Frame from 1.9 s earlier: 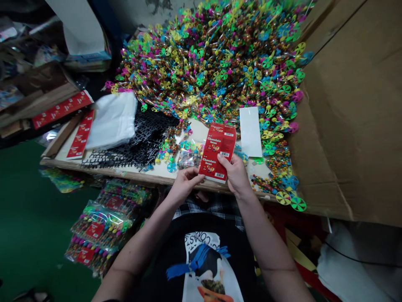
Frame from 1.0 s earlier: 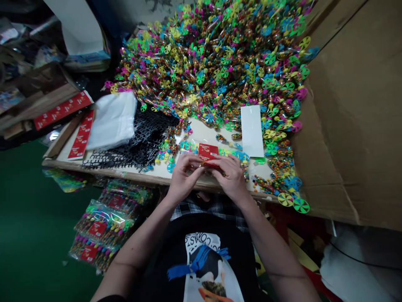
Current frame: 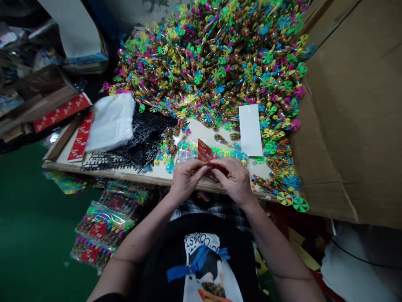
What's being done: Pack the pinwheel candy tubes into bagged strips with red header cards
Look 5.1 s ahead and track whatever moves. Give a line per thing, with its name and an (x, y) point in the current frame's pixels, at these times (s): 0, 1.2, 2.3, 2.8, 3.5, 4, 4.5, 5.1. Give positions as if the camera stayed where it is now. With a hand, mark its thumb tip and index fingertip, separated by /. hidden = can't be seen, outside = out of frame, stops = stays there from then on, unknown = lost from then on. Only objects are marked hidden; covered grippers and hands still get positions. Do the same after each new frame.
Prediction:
strip of red labels on yellow backing: (205, 153) (208, 156) (199, 153) (118, 135) (73, 130) (74, 138) stops
single red label: (213, 171) (211, 174) (214, 170) (237, 160) (215, 152) (210, 160) stops
left hand: (209, 166)/(210, 170) (209, 170)/(211, 171) (189, 153)/(199, 164) (110, 137)/(110, 134) (90, 129)/(82, 128) (164, 150)/(167, 146) (184, 158)/(189, 154) (211, 179)/(214, 163)
right hand: (213, 168)/(210, 164) (213, 167)/(209, 166) (233, 166)/(232, 167) (250, 150)/(258, 151) (215, 141)/(221, 137) (202, 151)/(202, 147) (202, 151)/(202, 147) (209, 152)/(205, 142)

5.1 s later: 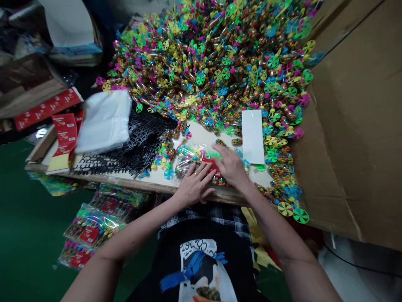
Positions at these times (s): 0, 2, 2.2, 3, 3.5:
clear bag of pinwheel candy tubes: (210, 165) (181, 214) (157, 224) (116, 204) (112, 207)
left hand: (213, 188)/(215, 171) (128, 266)/(117, 223) (126, 262)/(129, 243) (141, 204)/(140, 202) (129, 222)/(131, 219)

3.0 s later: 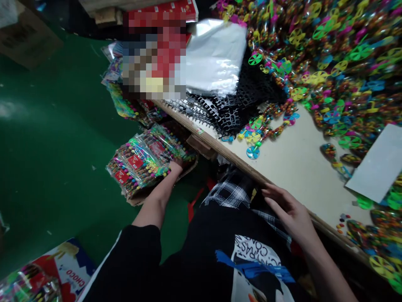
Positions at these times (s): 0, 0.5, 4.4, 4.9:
clear bag of pinwheel candy tubes: (162, 151) (156, 152) hidden (177, 163)
left hand: (186, 163)/(184, 161) (170, 173)/(170, 170) unknown
right hand: (266, 198)/(263, 185) (255, 196)/(251, 184) (324, 226)/(306, 211) (367, 182)/(393, 178)

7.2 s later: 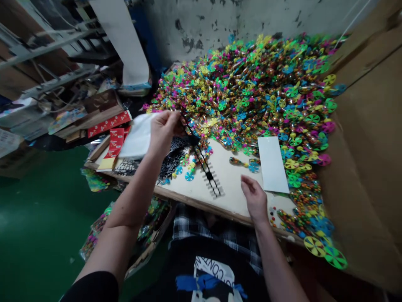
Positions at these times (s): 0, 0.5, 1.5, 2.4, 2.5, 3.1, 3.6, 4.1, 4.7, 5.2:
black plastic holder strip: (200, 155) (222, 186) (215, 188) (222, 195) (222, 195) (222, 190) (221, 192) (223, 195) (222, 196) (218, 195)
candy tube with yellow cap and blue pinwheel: (242, 164) (242, 164) (234, 173) (235, 173) (235, 172) (238, 171) (238, 171) (236, 170) (235, 172) (225, 175)
candy tube with yellow cap and blue pinwheel: hidden hidden hidden hidden hidden (211, 159) (227, 166) (224, 168) (226, 169) (219, 173)
left hand: (180, 110)/(179, 122) (226, 167)/(224, 171) (222, 167)/(216, 170) (237, 174)/(231, 178) (236, 173)/(230, 178) (209, 163)/(211, 162) (230, 171)/(227, 168) (227, 175)/(230, 169) (227, 175)/(233, 167) (200, 171)/(208, 162)
right hand: (241, 184)/(240, 179) (217, 196)/(219, 196) (233, 179)/(231, 174) (236, 175)/(235, 173) (232, 176)/(233, 171) (234, 174)/(235, 167) (233, 174)/(234, 168) (231, 174)/(230, 169) (231, 175)/(231, 169) (236, 180)/(234, 168)

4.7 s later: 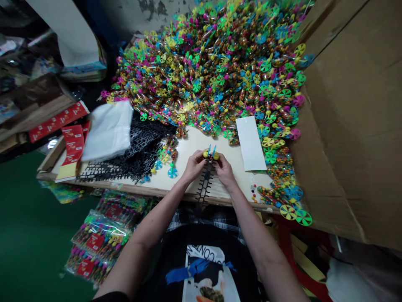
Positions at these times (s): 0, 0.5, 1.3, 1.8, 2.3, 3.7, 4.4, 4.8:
black plastic holder strip: (205, 183) (201, 183) (201, 183) (206, 187) (204, 181) (210, 184) (211, 184) (214, 183)
candy tube with yellow cap and blue pinwheel: (215, 157) (205, 161) (205, 161) (212, 165) (205, 153) hidden hidden hidden
candy tube with yellow cap and blue pinwheel: (206, 155) (199, 161) (199, 161) (206, 163) (200, 154) hidden hidden hidden
candy tube with green cap and blue pinwheel: hidden hidden (184, 158) (199, 166) (194, 156) (199, 157) (203, 154) (206, 154)
candy tube with pink cap and pinwheel: hidden hidden hidden (219, 137) (220, 129) (212, 157) (214, 155) (216, 154)
left hand: (207, 161)/(212, 153) (179, 162)/(187, 150) (189, 159)/(187, 164) (210, 170)/(204, 173) (204, 161)/(198, 165) (212, 160)/(204, 164) (207, 163)/(205, 157) (209, 163)/(203, 159)
right hand: (211, 161)/(211, 155) (216, 164)/(213, 153) (231, 134)/(226, 137) (223, 143)/(217, 138) (220, 133)/(216, 134) (210, 162)/(211, 159) (211, 161)/(214, 157) (212, 161)/(216, 157)

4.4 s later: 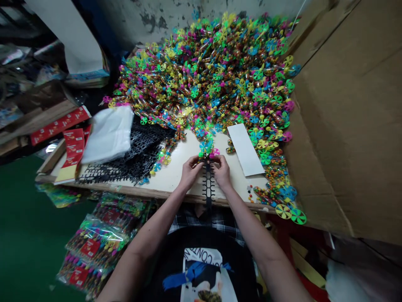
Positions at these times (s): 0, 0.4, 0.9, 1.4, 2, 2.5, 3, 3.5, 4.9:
candy tube with pink cap and pinwheel: (212, 156) (213, 156) (213, 158) (209, 160) (203, 158) (203, 158) (203, 158) (203, 158) (208, 157)
candy tube with pink cap and green pinwheel: hidden hidden hidden hidden hidden (197, 135) (175, 148) (180, 166) (194, 167)
candy tube with pink cap and green pinwheel: hidden hidden hidden hidden hidden (212, 141) (213, 142) (229, 144) (211, 162)
left hand: (205, 163)/(202, 158) (206, 163)/(201, 160) (208, 166)/(204, 162) (202, 165)/(202, 160) (188, 135)/(193, 132) (199, 133)/(192, 125) (180, 148)/(174, 148) (186, 163)/(183, 165) (206, 169)/(200, 171)
right hand: (209, 162)/(211, 158) (210, 162)/(213, 159) (210, 162)/(213, 160) (208, 164)/(208, 161) (203, 134)/(200, 129) (212, 136)/(209, 134) (211, 141)/(212, 140) (229, 145)/(227, 147) (211, 169)/(212, 164)

